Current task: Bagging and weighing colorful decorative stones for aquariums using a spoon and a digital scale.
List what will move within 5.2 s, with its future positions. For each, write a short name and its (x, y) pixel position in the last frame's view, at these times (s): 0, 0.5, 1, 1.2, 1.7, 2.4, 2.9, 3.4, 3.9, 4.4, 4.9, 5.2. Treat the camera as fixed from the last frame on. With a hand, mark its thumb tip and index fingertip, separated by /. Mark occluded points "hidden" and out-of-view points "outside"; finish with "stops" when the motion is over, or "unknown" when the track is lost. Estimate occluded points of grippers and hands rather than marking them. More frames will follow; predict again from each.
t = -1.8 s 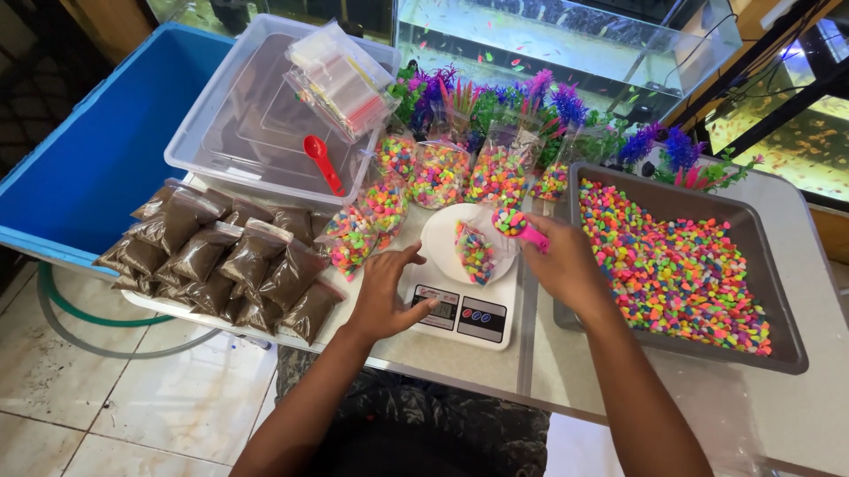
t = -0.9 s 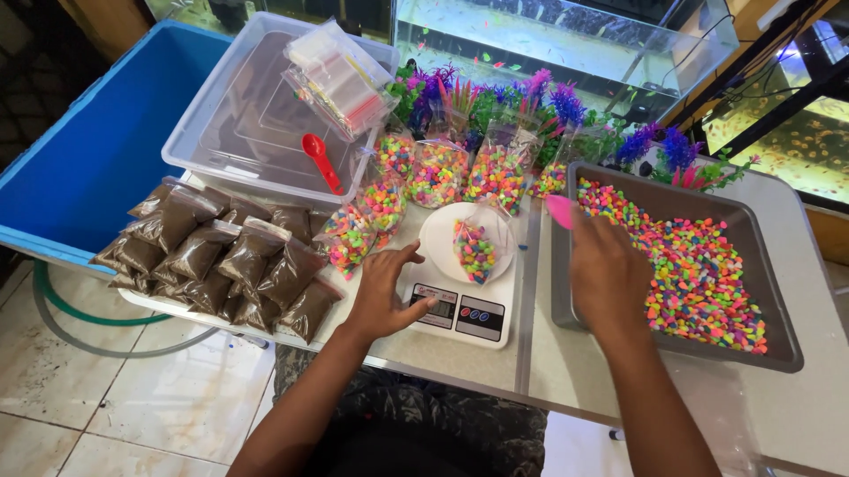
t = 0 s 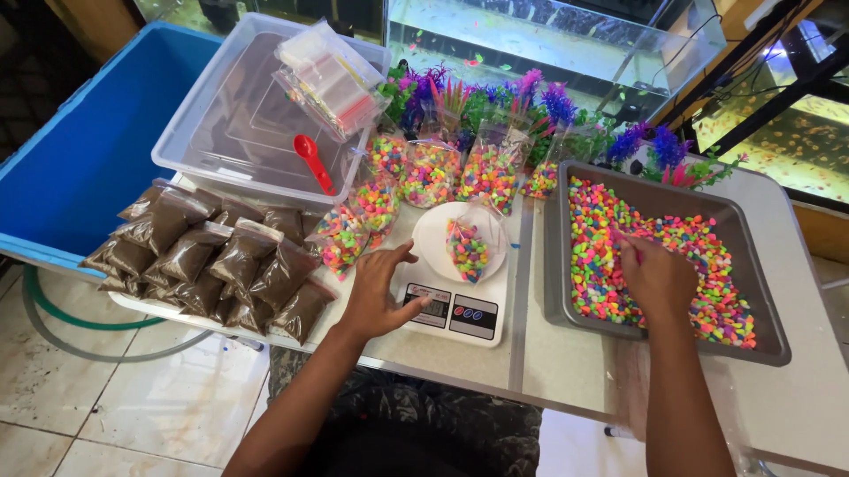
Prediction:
pink plastic measuring spoon: (622, 240) (621, 248) (612, 251) (610, 251) (616, 245) (524, 223) (501, 220) (622, 242) (642, 305) (635, 295) (620, 291) (613, 288)
left hand: (427, 299)/(413, 245) (430, 301)/(411, 243) (429, 299)/(412, 242) (429, 299)/(410, 242) (428, 298)/(413, 243) (421, 286)/(399, 236) stops
right hand: (629, 244)/(626, 241) (624, 255)/(625, 249) (618, 246)/(613, 248) (610, 245)/(610, 251) (634, 246)/(623, 252) (533, 229)/(531, 221) (507, 235)/(507, 211) (628, 251)/(637, 239) (655, 305)/(658, 307) (623, 294)/(638, 292) (618, 286)/(623, 299) (609, 294)/(610, 295)

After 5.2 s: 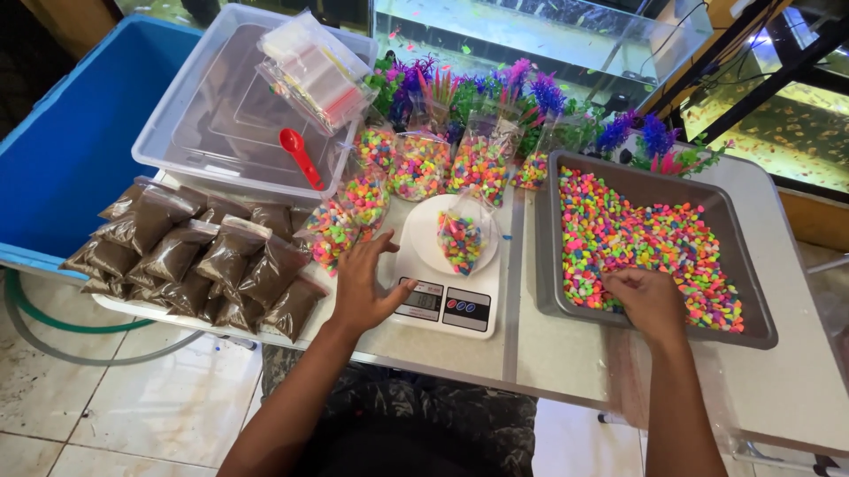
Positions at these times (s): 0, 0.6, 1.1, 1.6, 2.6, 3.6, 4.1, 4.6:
pink plastic measuring spoon: (605, 277) (603, 275) (620, 264) (541, 220) (501, 201) (634, 263) (616, 252) (607, 258)
right hand: (601, 284)/(602, 284) (606, 276)/(606, 278) (629, 263)/(629, 261) (548, 212)/(550, 216) (517, 212)/(517, 208) (645, 261)/(648, 259) (611, 251)/(617, 258) (609, 259)/(608, 258)

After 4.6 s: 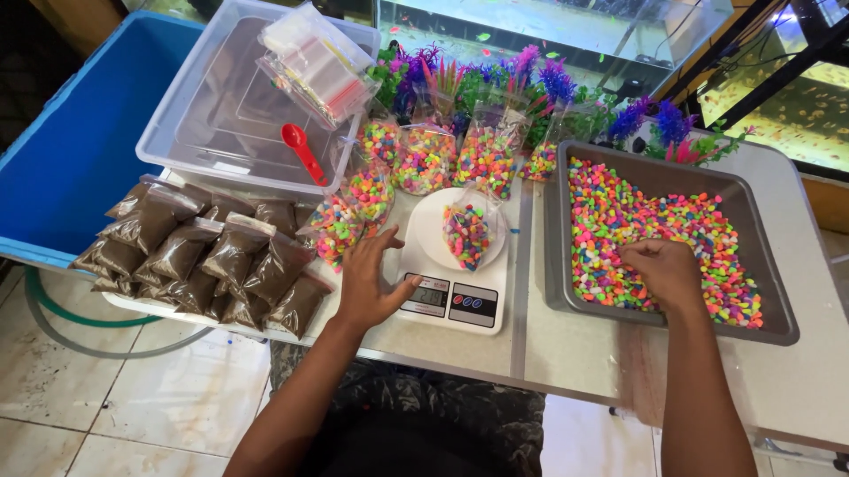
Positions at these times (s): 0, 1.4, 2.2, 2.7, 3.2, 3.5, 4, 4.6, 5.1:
pink plastic measuring spoon: (618, 252) (615, 234) (494, 201) (644, 223) (660, 266) (644, 267) (630, 265) (619, 258) (606, 242)
right hand: (620, 254)/(619, 252) (622, 229)/(622, 229) (507, 204)/(511, 203) (645, 221)/(666, 225) (659, 266)/(670, 275) (644, 271)/(648, 272) (633, 267)/(633, 263) (620, 259)/(618, 254) (617, 242)/(613, 239)

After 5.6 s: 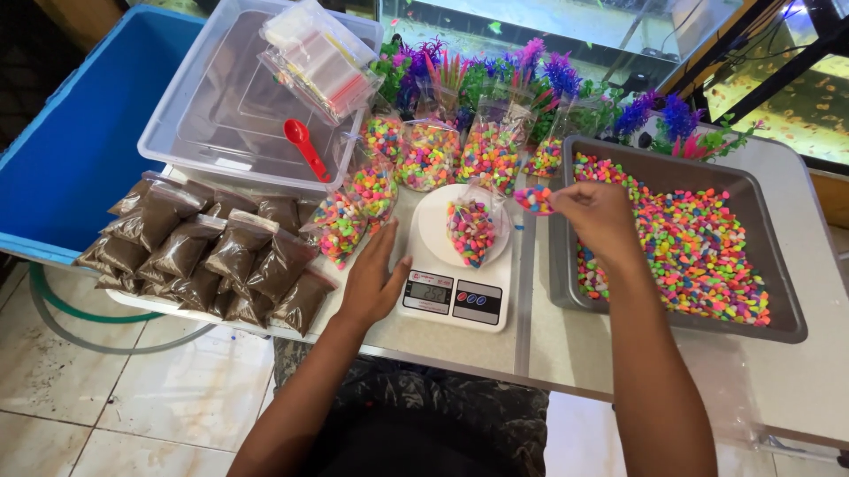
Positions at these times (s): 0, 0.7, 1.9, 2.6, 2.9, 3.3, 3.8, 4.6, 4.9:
pink plastic measuring spoon: (543, 200) (513, 200) (611, 211) (621, 237) (622, 247) (607, 244) (630, 263) (630, 260) (634, 257)
left hand: (407, 259)/(396, 221) (387, 257)/(400, 239) (394, 256)/(404, 241) stops
right hand: (551, 197)/(549, 195) (511, 197)/(517, 197) (621, 218)/(625, 216) (616, 238)/(615, 223) (612, 247)/(613, 236) (607, 249)/(609, 243) (623, 277)/(640, 262) (633, 267)/(630, 255) (641, 267)/(636, 252)

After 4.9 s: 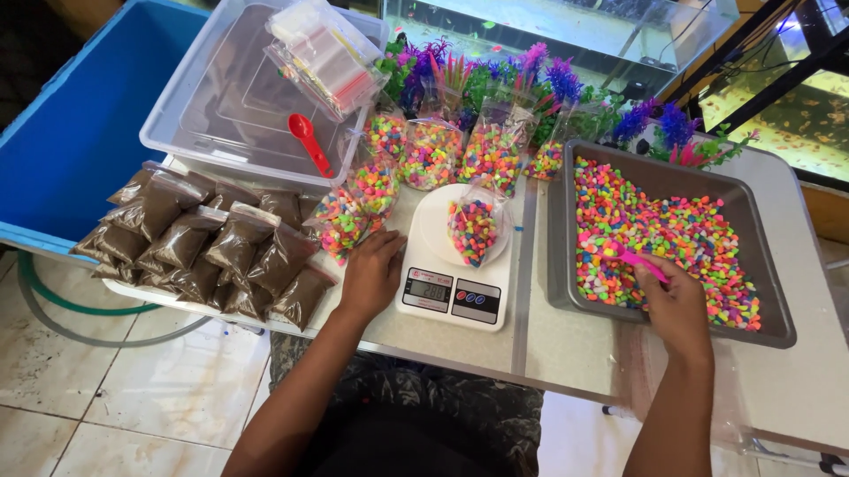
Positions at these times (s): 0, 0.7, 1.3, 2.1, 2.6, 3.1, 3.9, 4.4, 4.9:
pink plastic measuring spoon: (633, 260) (574, 212) (510, 205) (650, 246) (637, 263) (640, 261) (625, 252) stops
right hand: (639, 269)/(635, 255) (588, 232)/(583, 213) (517, 221)/(520, 203) (662, 262)/(665, 252) (650, 275)/(647, 261) (656, 260)/(652, 257) (643, 252)/(669, 281) (640, 251)/(660, 276) (652, 250)/(678, 282)

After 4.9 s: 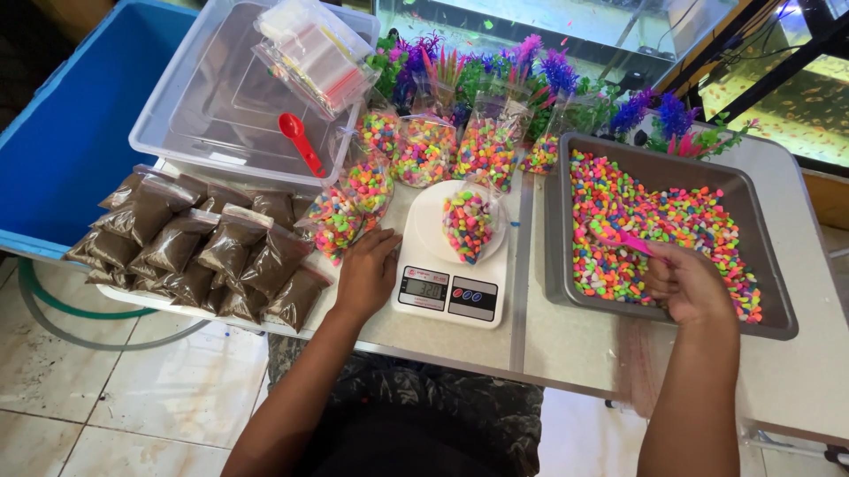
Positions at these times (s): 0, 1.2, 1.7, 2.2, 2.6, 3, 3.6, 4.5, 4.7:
pink plastic measuring spoon: (625, 240) (502, 194) (640, 205) (634, 232) (623, 238) (618, 234) (627, 229) (532, 202) (517, 205)
right hand: (649, 243)/(676, 275) (532, 222)/(514, 201) (654, 228)/(656, 215) (652, 243)/(651, 235) (642, 244)/(638, 260) (630, 236)/(629, 259) (645, 237)/(664, 268) (561, 214)/(549, 208) (538, 210)/(526, 207)

